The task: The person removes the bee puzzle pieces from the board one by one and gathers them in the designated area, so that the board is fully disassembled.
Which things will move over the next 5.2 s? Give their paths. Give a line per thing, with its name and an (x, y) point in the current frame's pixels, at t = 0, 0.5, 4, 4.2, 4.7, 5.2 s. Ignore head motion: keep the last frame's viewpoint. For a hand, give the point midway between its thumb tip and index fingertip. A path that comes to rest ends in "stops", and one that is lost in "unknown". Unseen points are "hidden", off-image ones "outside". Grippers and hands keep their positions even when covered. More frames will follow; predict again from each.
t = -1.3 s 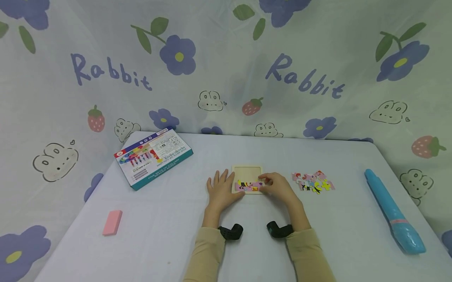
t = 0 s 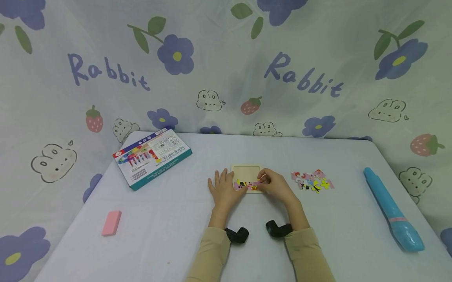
pink puzzle piece with orange spot: (257, 185) (271, 179) (327, 185) (329, 187) (333, 192) (333, 192)
right hand: (255, 183) (268, 175) (324, 177) (314, 173) (295, 169) (277, 170)

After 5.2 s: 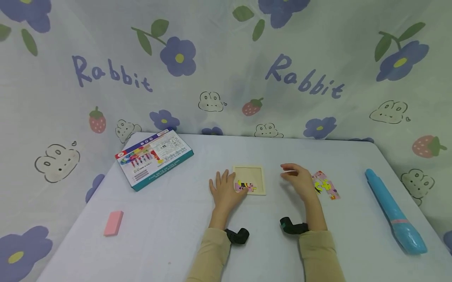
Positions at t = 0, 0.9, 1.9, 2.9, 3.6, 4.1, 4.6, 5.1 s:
pink puzzle piece with bee stripes: (249, 187) (249, 188) (268, 179) (324, 191) (321, 193) stops
right hand: (279, 171) (245, 191) (267, 180) (327, 191) (325, 192) (315, 180) (278, 174) (245, 185)

